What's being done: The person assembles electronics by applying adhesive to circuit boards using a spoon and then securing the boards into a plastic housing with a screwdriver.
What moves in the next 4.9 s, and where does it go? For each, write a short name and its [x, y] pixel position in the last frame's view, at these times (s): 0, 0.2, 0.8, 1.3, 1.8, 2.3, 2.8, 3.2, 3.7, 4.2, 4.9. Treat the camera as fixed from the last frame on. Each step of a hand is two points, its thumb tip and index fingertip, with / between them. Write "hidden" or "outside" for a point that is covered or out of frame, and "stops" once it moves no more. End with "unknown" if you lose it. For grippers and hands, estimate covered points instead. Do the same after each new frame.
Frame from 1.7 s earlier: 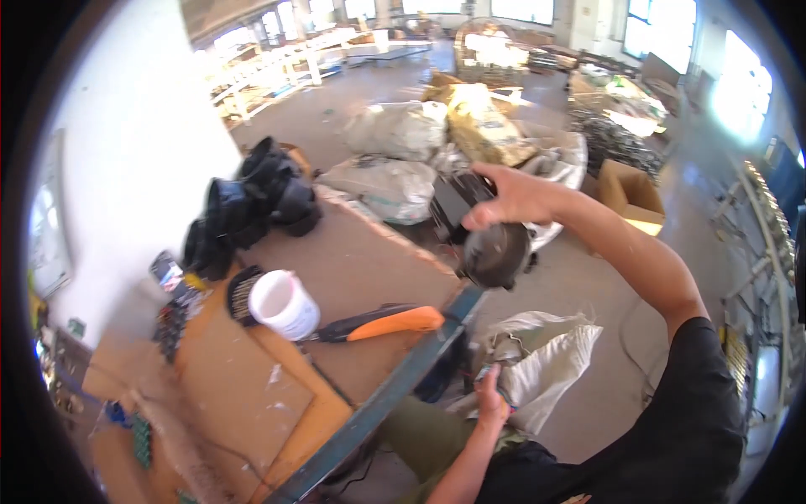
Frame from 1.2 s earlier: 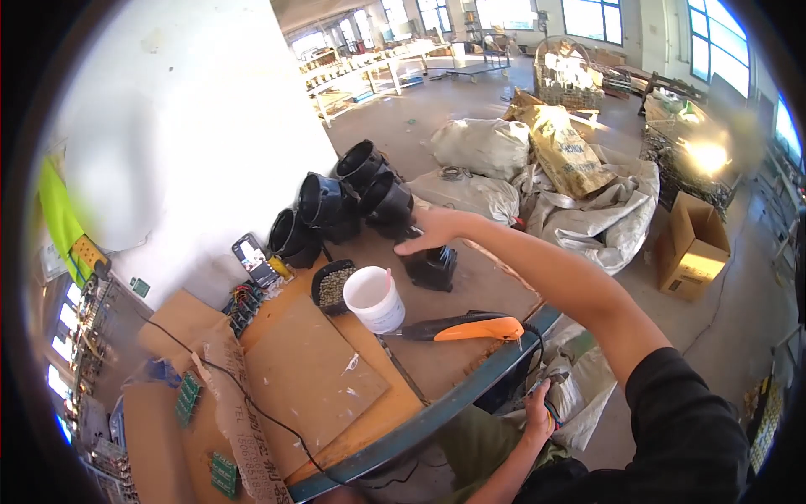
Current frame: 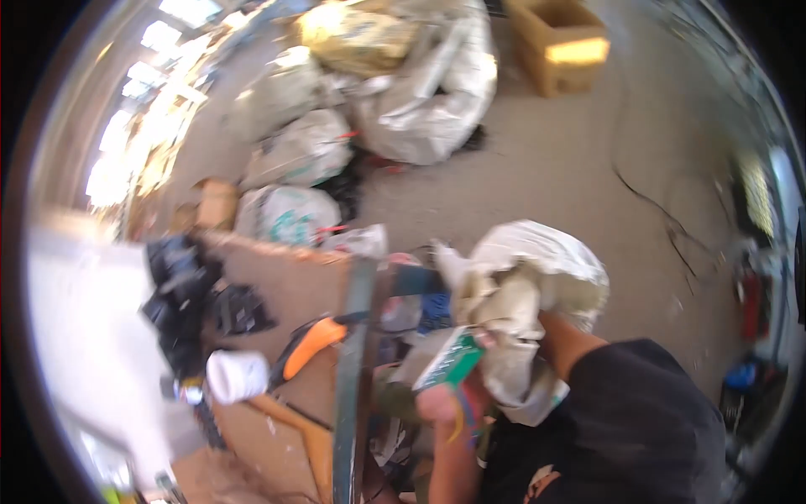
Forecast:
white woven sack: [529, 302] [523, 283] [516, 269] [532, 195] [422, 422] stops
round black plastic housing: hidden hidden [269, 298] [275, 305] [275, 305] [275, 305] [251, 339] [283, 452] [287, 436] [301, 476] [301, 476]
green circuit board with wires: [451, 363] [452, 313] [479, 289] [547, 232] [398, 405] [359, 478] outside outside outside outside [292, 488]
left hand: [436, 393]/[468, 338] [457, 322]/[464, 297] [485, 283]/[486, 275] [554, 213]/[563, 198] [376, 411]/[420, 378] [378, 479]/[358, 453] outside/[348, 502] outside outside outside [359, 480]/[301, 491]
right hand: [515, 311]/[509, 301] [525, 313]/[514, 302] [317, 284]/[285, 281] [540, 228]/[546, 177] [586, 343]/[595, 334] [339, 258]/[328, 244] [303, 346]/[288, 350] [310, 445]/[305, 447] [297, 426]/[300, 430] [323, 489]/[315, 486] [287, 481]/[282, 477]

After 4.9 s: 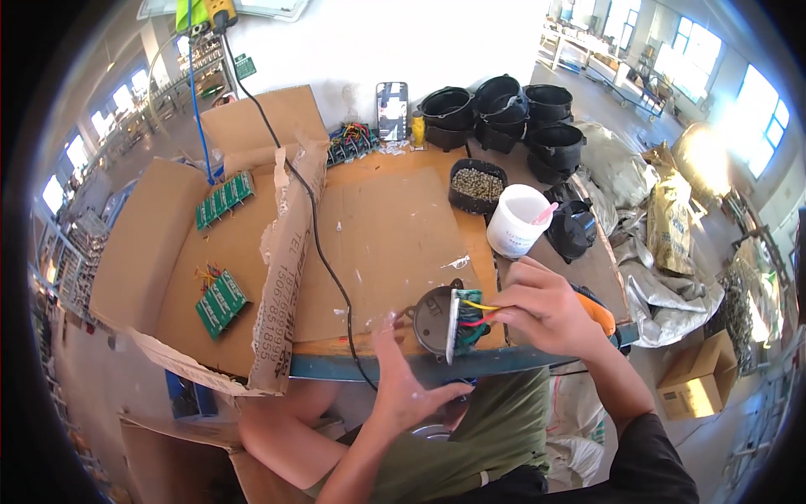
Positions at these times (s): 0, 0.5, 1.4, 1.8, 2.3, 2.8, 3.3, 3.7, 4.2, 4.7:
green circuit board with wires: [465, 323] [457, 322] [443, 313] [433, 304] [438, 307] stops
orange and black electric screwdriver: [592, 309] [592, 309] [592, 309] [592, 309] [592, 309] [592, 309] [583, 308] [661, 350] [685, 359] [650, 349]
left hand: [465, 388]/[393, 315] [473, 356]/[420, 303] [472, 332]/[418, 308] [472, 327]/[414, 310] [475, 329]/[414, 308] [409, 309]/[339, 285] [481, 181]/[481, 182] [474, 173]/[480, 171] [461, 144]/[461, 141] [402, 356]/[411, 341]
right hand: [500, 322]/[501, 313] [468, 315]/[474, 307] [473, 332]/[471, 320] [469, 321]/[472, 309] [455, 321]/[452, 311] [558, 288]/[575, 265] [567, 311]/[569, 311] [669, 352]/[655, 331] [704, 354]/[698, 308] [623, 361]/[629, 299]

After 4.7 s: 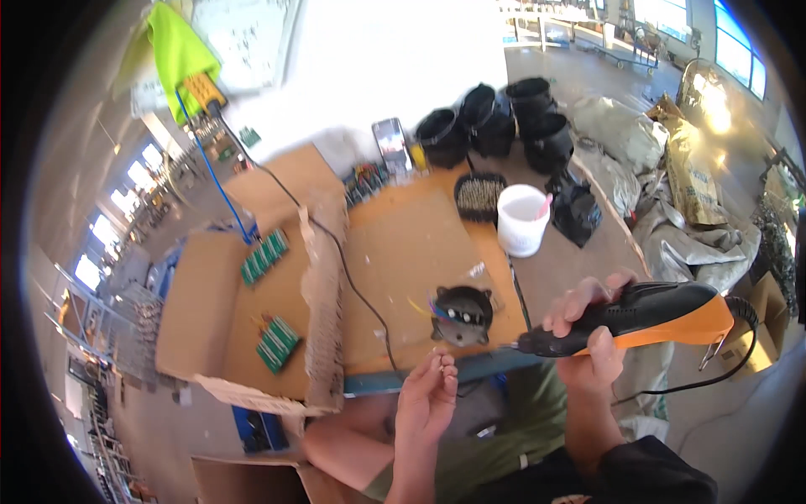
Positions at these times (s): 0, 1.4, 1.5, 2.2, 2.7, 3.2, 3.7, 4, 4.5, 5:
orange and black electric screwdriver: [636, 320] [536, 301] [534, 300] [533, 303] [545, 298] [546, 295] [516, 318] [514, 304] [521, 319] [570, 319]
left hand: [430, 361]/[437, 347] [461, 359]/[444, 296] [463, 358]/[447, 299] [470, 352]/[451, 307] [469, 355]/[449, 310] [460, 358]/[447, 314] [462, 351]/[452, 311] [468, 350]/[458, 308] [442, 341]/[410, 311] [430, 366]/[440, 358]
right hand: [598, 337]/[611, 274] [487, 312]/[504, 282] [485, 311]/[503, 282] [484, 313]/[500, 283] [479, 307]/[492, 278] [479, 306]/[490, 279] [462, 327]/[469, 283] [464, 308]/[469, 286] [461, 337]/[460, 300] [534, 342]/[550, 307]

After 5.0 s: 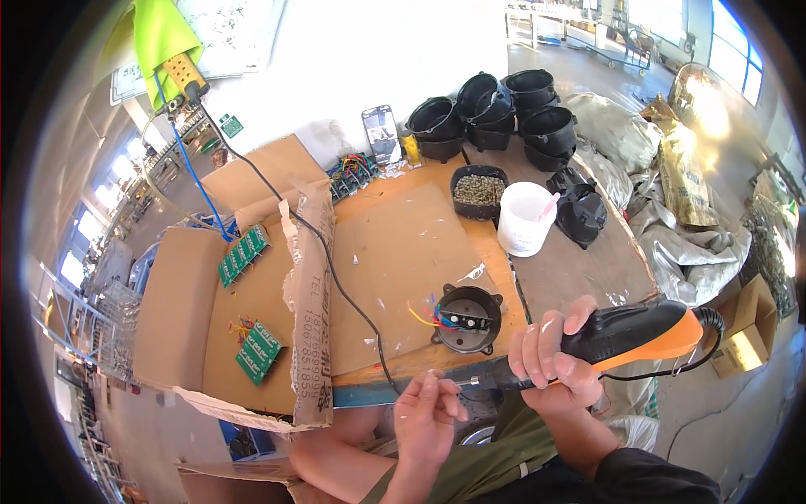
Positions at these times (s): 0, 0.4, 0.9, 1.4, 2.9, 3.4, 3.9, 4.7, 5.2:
round black plastic housing: [466, 319] [466, 319] [466, 319] [466, 319] [456, 337] [452, 349] [456, 337] [467, 321] [464, 318]
orange and black electric screwdriver: [611, 343] [608, 347] [610, 345] [606, 312] [488, 272] [476, 318] [465, 263] [589, 283] [566, 290]
left hand: [428, 379]/[439, 370] [450, 381]/[460, 375] [455, 378]/[470, 383] [461, 353]/[428, 333] [498, 348]/[440, 320] [493, 347]/[451, 331] [489, 338]/[443, 324] [499, 342]/[447, 321] [500, 340]/[444, 320]
right hand: [557, 362]/[573, 322] [557, 362]/[572, 327] [574, 362]/[584, 328] [563, 318]/[582, 280] [432, 316]/[428, 275] [420, 338]/[416, 308] [424, 301]/[424, 275] [492, 318]/[506, 272] [496, 314]/[507, 281]

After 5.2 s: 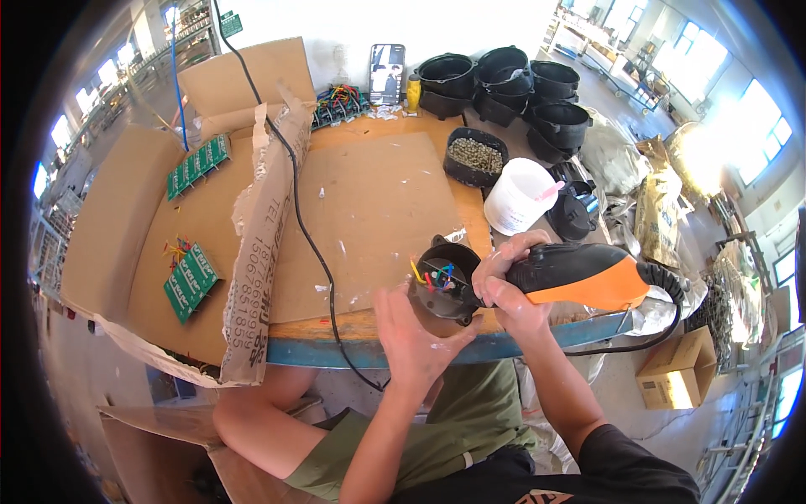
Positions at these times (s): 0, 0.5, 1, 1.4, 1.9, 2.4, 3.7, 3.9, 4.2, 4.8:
orange and black electric screwdriver: [573, 277] [607, 333] [586, 294] [568, 289] [564, 295] stops
panel of green circuit boards: [190, 282] [190, 282] [190, 282] [190, 282] [190, 282] [190, 282] [188, 291] [191, 263] [186, 266] [189, 281]
left hand: [471, 317]/[416, 281] [465, 321]/[416, 276] [196, 483]/[189, 495] outside [135, 318]/[140, 321] [445, 143]/[458, 132] [207, 307]/[183, 253] [204, 295]/[179, 240] [198, 283]/[169, 222] [193, 250]/[161, 207]
right hand: [485, 287]/[505, 253] [509, 341]/[523, 286] [603, 274]/[565, 289] [569, 265]/[544, 282] [506, 321]/[488, 321] [587, 254]/[600, 242] [547, 219]/[553, 184] [221, 264]/[252, 233] [169, 210]/[203, 212] [163, 207]/[179, 196]

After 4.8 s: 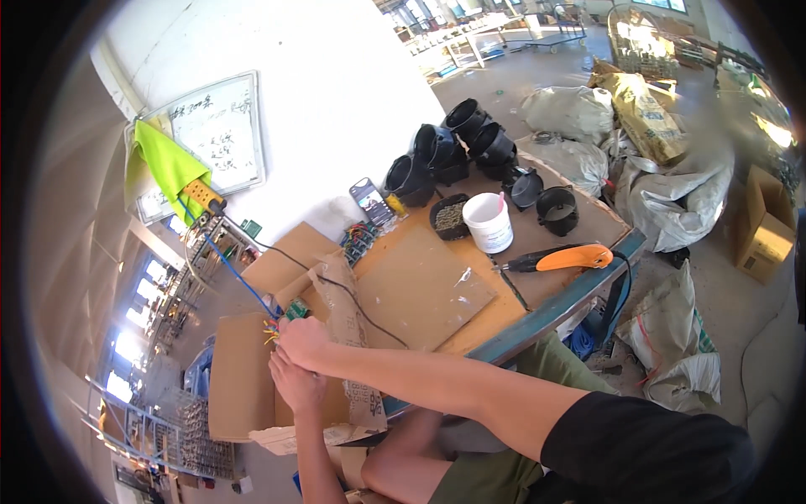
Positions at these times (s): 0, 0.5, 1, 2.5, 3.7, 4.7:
white plastic adhesive cup: [487, 223] [487, 223] [487, 223] [487, 223] [494, 227] [486, 242]
pink plastic spoon: [500, 203] [500, 203] [500, 203] [500, 203] [507, 199] [522, 230]
green circuit board with wires: hidden [359, 329] [430, 322] [495, 358] [491, 259] [485, 272]
left hand: [313, 364]/[282, 346] [313, 374]/[287, 360] [400, 313]/[404, 308] [479, 360]/[487, 326] [500, 243]/[479, 218] [485, 273]/[477, 249]
right hand: [283, 346]/[291, 337] [325, 305]/[333, 322] [420, 299]/[421, 311] [501, 378]/[471, 337] [520, 198]/[516, 191] [538, 223]/[537, 220]

